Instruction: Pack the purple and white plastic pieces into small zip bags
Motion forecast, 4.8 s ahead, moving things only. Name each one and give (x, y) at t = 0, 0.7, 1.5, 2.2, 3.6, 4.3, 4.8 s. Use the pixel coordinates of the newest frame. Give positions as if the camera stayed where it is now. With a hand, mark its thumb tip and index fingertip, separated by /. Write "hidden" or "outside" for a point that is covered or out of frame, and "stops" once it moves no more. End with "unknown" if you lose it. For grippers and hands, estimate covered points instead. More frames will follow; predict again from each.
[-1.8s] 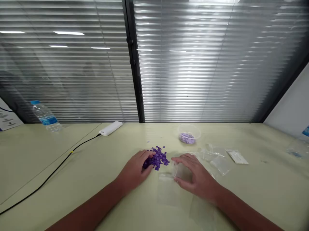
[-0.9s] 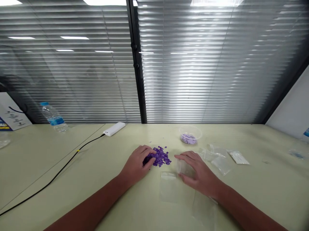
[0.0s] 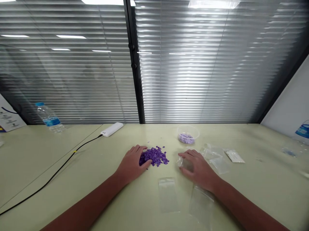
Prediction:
small clear zip bag: (185, 164) (181, 164) (177, 172) (176, 173) (178, 170) (165, 168) (168, 164)
left hand: (149, 159)/(148, 150) (146, 155)/(146, 156) (163, 180)/(169, 172) (163, 181)/(175, 170) (144, 158)/(146, 156) (156, 164)/(156, 157) (153, 159)/(153, 153)
right hand: (183, 167)/(179, 157) (179, 170)/(176, 157) (170, 185)/(167, 163) (171, 186)/(169, 163) (175, 178)/(172, 162) (159, 176)/(159, 161) (162, 171)/(162, 156)

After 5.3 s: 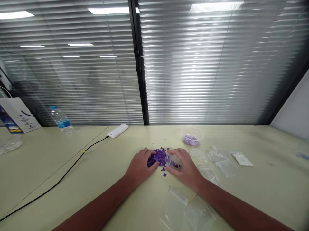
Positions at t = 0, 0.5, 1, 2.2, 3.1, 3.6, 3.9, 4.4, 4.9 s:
pile of dark purple plastic pieces: (157, 158) (158, 157) (157, 156) (156, 155) (146, 155) (159, 156) (159, 157) (147, 157) (156, 157)
small clear zip bag: (173, 162) (173, 163) (172, 166) (183, 153) (181, 152) (180, 154) (181, 153) (181, 152) (178, 156)
left hand: (157, 162)/(156, 155) (152, 157)/(153, 155) (162, 164)/(160, 164) (169, 173)/(177, 166) (169, 157)/(167, 156) (167, 158)/(163, 157) (166, 159)/(165, 156) (179, 178)/(185, 178) (162, 156)/(166, 154)
right hand: (168, 167)/(168, 153) (168, 169)/(167, 155) (165, 175)/(165, 159) (177, 152)/(183, 141) (176, 154)/(180, 143) (175, 155)/(178, 145) (176, 154)/(179, 145) (177, 153)/(179, 144) (174, 158)/(175, 147)

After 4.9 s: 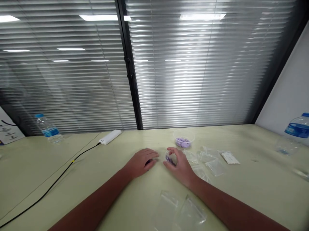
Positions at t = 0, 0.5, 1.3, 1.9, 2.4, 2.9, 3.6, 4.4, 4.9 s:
pile of dark purple plastic pieces: (148, 162) (144, 163) (141, 159) (141, 159) (142, 160) (143, 160) (142, 158) (142, 158) (144, 160)
small clear zip bag: (166, 210) (166, 210) (162, 167) (161, 176) (162, 174) (163, 172) (160, 174) (168, 163) (171, 159)
left hand: (155, 161)/(159, 158) (151, 165)/(152, 163) (153, 170)/(149, 174) (156, 175)/(152, 187) (144, 162)/(140, 158) (141, 161)/(141, 161) (156, 169)/(150, 172) (152, 176)/(153, 176) (145, 163)/(146, 161)
right hand: (166, 162)/(168, 150) (167, 164)/(169, 160) (160, 173)/(161, 163) (157, 188)/(154, 170) (158, 182)/(156, 169) (159, 180)/(157, 166) (157, 183)/(155, 169) (164, 167)/(163, 156) (169, 160)/(169, 151)

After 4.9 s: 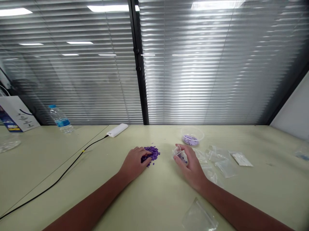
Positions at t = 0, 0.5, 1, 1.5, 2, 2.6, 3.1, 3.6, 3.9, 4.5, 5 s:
small clear zip bag: (180, 155) (170, 167) (181, 154) (172, 159) stops
small clear zip bag: (200, 156) (200, 156) (200, 156) (199, 155) (198, 154) (166, 181) (167, 179) (168, 180) (170, 179) (171, 174) (171, 170)
left hand: (151, 157)/(152, 156) (162, 164)/(158, 163) (155, 157)/(156, 158) (158, 168)/(161, 168) (150, 155)/(152, 155) (151, 157)/(150, 152) (152, 158)/(150, 152) (151, 157)/(149, 152) (153, 158)/(150, 152) (149, 155)/(149, 155) (157, 157)/(157, 155)
right hand: (177, 156)/(177, 147) (164, 177)/(163, 163) (180, 156)/(176, 147) (183, 154)/(184, 151) (191, 157)/(193, 150) (159, 194)/(159, 176) (161, 195)/(161, 172) (166, 192)/(163, 174) (168, 187)/(162, 171) (169, 182)/(163, 166) (167, 178)/(164, 162)

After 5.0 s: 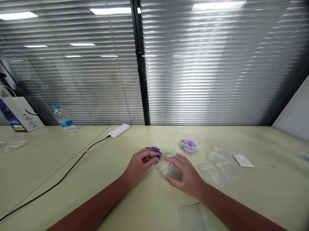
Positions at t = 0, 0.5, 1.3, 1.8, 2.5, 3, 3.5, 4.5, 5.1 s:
pile of dark purple plastic pieces: (153, 153) (151, 152) (157, 158) (153, 156) (154, 156) (151, 153) (151, 153) (151, 153) (154, 157)
small clear zip bag: (172, 170) (172, 170) (177, 161) (177, 162) (173, 168) (183, 154) (181, 161) (178, 159) (178, 159)
small clear zip bag: (210, 175) (210, 175) (210, 175) (210, 175) (210, 175) (210, 175) (210, 175) (207, 168) (210, 170)
left hand: (158, 157)/(158, 155) (165, 166)/(165, 169) (161, 166)/(165, 155) (156, 162)/(154, 151) (154, 154)/(154, 152) (164, 171)/(166, 167) (167, 184)/(168, 186) (166, 182)/(164, 186) (159, 167)/(156, 148)
right hand: (168, 178)/(165, 162) (167, 178)/(165, 162) (173, 164)/(173, 153) (173, 163)/(173, 152) (169, 173)/(167, 159) (180, 158)/(179, 148) (178, 166)/(174, 153) (202, 168)/(208, 165) (205, 170)/(204, 162)

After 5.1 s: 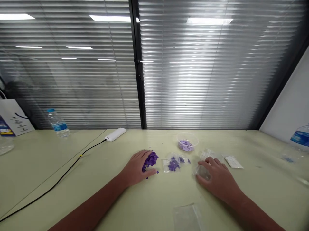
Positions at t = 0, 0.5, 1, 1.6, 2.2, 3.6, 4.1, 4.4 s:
small clear zip bag: (203, 171) (200, 170) (200, 172) (176, 169) (163, 171) (169, 168) (172, 165) (171, 166)
left hand: (155, 171)/(153, 152) (152, 164)/(154, 156) (151, 162)/(151, 162) (149, 155)/(149, 157) (159, 164)/(158, 166) (156, 170)/(158, 163) (153, 174)/(154, 153) (154, 167)/(155, 157)
right hand: (199, 173)/(199, 165) (196, 176)/(197, 165) (197, 179)/(196, 168) (174, 172)/(173, 162) (162, 176)/(160, 165) (172, 163)/(167, 162) (170, 168)/(170, 157) (168, 171)/(167, 161)

